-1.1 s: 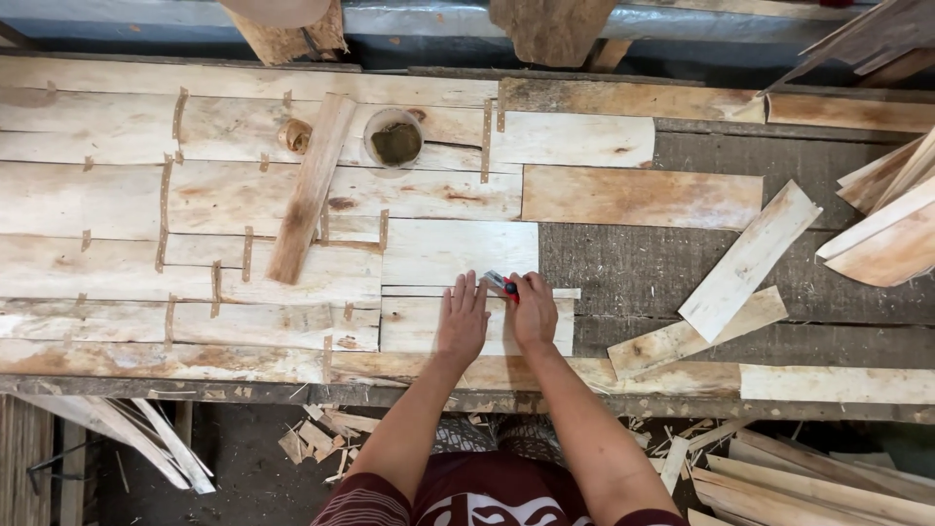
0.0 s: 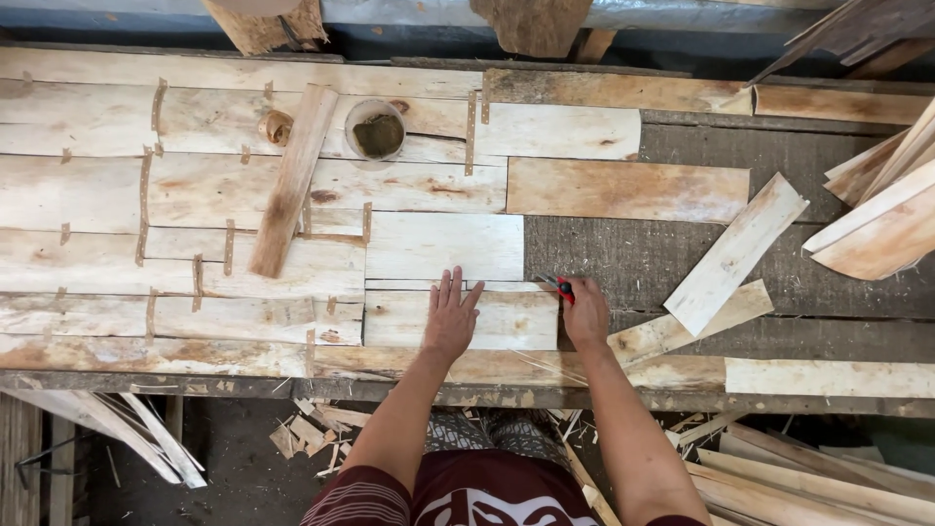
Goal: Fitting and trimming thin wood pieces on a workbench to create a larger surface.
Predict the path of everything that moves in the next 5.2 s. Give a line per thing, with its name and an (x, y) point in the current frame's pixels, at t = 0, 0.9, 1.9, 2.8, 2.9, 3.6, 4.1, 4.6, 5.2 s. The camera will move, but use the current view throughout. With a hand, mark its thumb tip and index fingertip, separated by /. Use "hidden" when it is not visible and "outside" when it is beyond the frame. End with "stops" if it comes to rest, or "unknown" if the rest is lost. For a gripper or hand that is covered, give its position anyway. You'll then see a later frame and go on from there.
red utility knife: (561, 288) (563, 286) (546, 288) (568, 285) (566, 285) (586, 285) (532, 300) stops
left hand: (476, 311)/(479, 280) (476, 311)/(482, 277) (497, 296)/(490, 268) (494, 303)/(503, 278) (491, 305)/(504, 283) (499, 305)/(508, 285) (508, 307)/(509, 284) (506, 308)/(509, 284) (508, 308)/(516, 289)
right hand: (566, 296)/(566, 282) (565, 290)/(566, 279) (538, 291)/(550, 285) (561, 290)/(570, 281) (562, 290)/(570, 279) (570, 287)/(572, 284) (532, 316)/(543, 290) stops

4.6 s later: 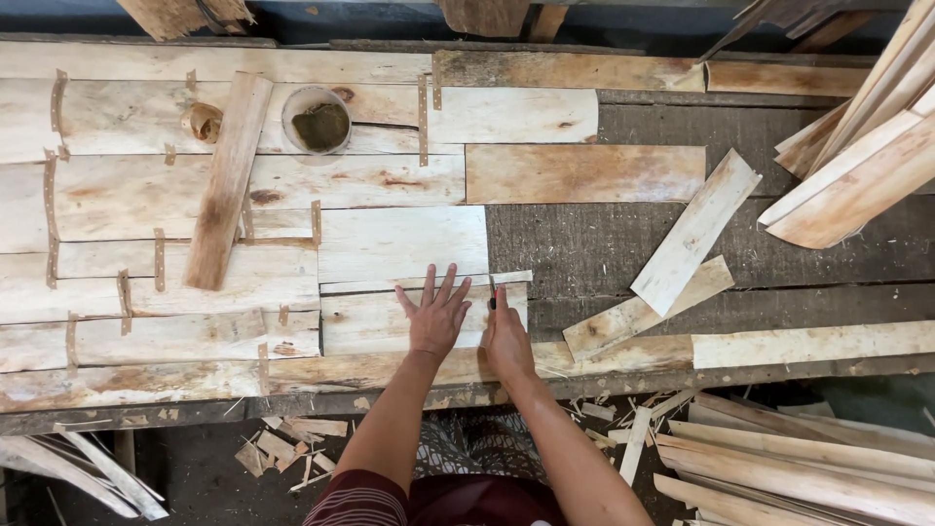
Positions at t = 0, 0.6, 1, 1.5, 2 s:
red utility knife: (492, 298) (493, 297) (493, 297) (528, 291) (531, 270)
right hand: (491, 314)/(505, 285) (495, 315)/(506, 285) (492, 319)/(505, 283) (516, 295)/(534, 280) (536, 279)/(539, 271)

